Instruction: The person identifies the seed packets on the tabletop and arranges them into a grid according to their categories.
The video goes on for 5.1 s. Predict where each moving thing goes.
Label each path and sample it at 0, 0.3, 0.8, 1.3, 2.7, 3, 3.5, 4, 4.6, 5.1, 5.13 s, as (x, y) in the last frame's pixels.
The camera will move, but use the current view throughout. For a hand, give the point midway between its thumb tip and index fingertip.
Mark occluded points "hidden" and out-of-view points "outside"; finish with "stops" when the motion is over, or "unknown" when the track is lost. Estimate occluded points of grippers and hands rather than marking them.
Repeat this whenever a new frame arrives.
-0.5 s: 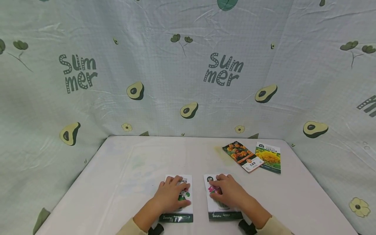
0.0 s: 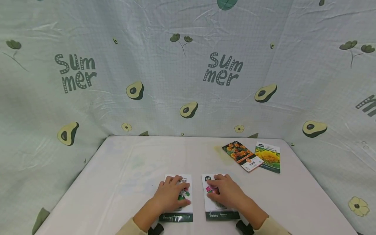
right hand: (204, 190) (203, 190) (203, 190) (202, 190) (216, 168) (218, 163) (223, 154) (228, 151) (233, 151) (230, 153) (230, 153)

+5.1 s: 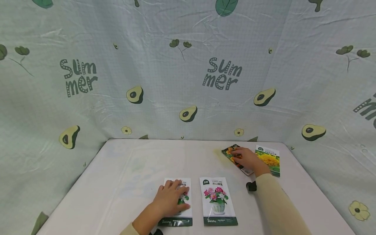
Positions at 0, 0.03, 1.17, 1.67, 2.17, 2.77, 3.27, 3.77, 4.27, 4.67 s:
orange marigold seed packet: (241, 159) (242, 159) (240, 159) (240, 159) (240, 160) (238, 160) (237, 161) (236, 161) (233, 161) (230, 161)
right hand: (230, 156) (229, 156) (228, 157) (228, 157) (227, 157) (225, 157) (226, 157) (225, 157) (222, 157) (220, 156)

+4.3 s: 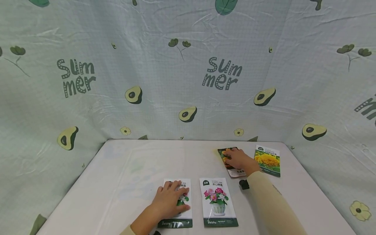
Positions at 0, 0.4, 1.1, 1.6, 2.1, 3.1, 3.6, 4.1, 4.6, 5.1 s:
orange marigold seed packet: (233, 161) (231, 161) (226, 160) (224, 160) (222, 160) (216, 161) (214, 161) (212, 161) (209, 161) (206, 162)
right hand: (222, 157) (220, 156) (216, 156) (214, 156) (211, 156) (206, 156) (204, 156) (201, 157) (199, 157) (196, 157)

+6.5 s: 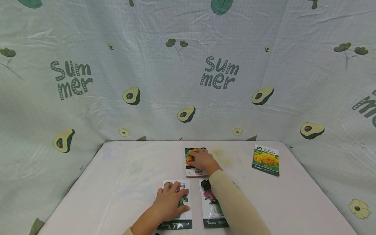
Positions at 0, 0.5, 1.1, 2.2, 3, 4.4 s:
orange marigold seed packet: (196, 162) (193, 162) (192, 162) hidden (183, 161) (180, 161)

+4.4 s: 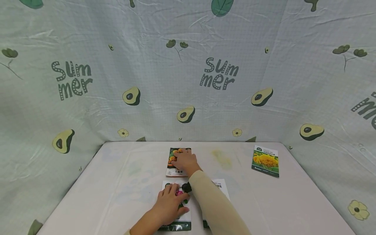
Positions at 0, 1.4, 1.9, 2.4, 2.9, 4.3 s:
right hand: (171, 158) (169, 158) (169, 157) (171, 156) (177, 151) (210, 156)

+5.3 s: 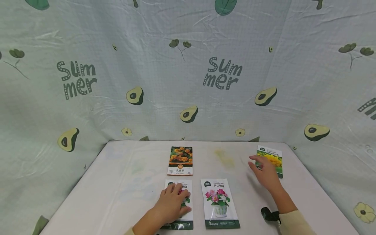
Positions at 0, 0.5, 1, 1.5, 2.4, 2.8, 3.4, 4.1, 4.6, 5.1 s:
right hand: (246, 160) (257, 160) (260, 159) (261, 158) (259, 157) (258, 157) (258, 157) (258, 156) (257, 158) (257, 159)

